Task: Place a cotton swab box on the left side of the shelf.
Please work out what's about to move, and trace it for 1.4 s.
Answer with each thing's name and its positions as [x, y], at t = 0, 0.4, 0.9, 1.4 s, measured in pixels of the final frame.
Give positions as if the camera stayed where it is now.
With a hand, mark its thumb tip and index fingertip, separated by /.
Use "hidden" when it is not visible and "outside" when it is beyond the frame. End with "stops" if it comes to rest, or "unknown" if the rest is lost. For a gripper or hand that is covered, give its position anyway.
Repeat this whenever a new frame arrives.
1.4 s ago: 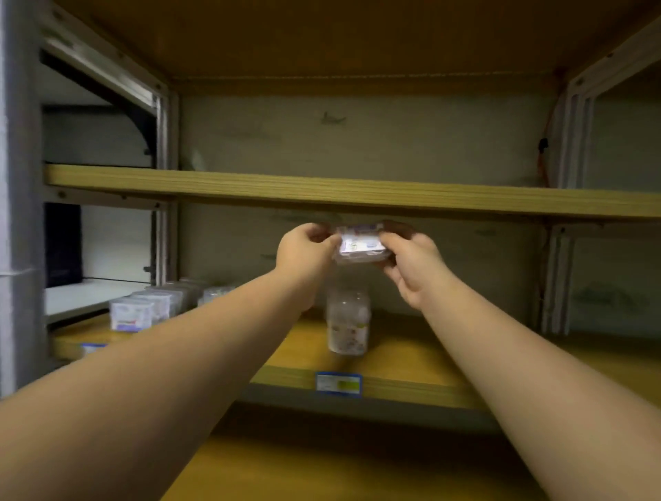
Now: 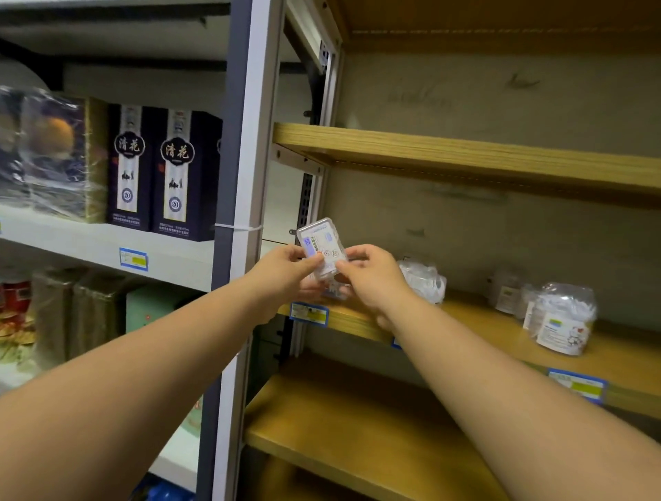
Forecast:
small clear cotton swab box: [322, 248] [328, 277] [325, 284] [326, 283]
left hand: [324, 258]/[321, 259] [311, 263]/[306, 257] [310, 274]/[306, 257] [316, 280]/[310, 266]
right hand: [340, 262]/[343, 254] [344, 275]/[348, 260] stops

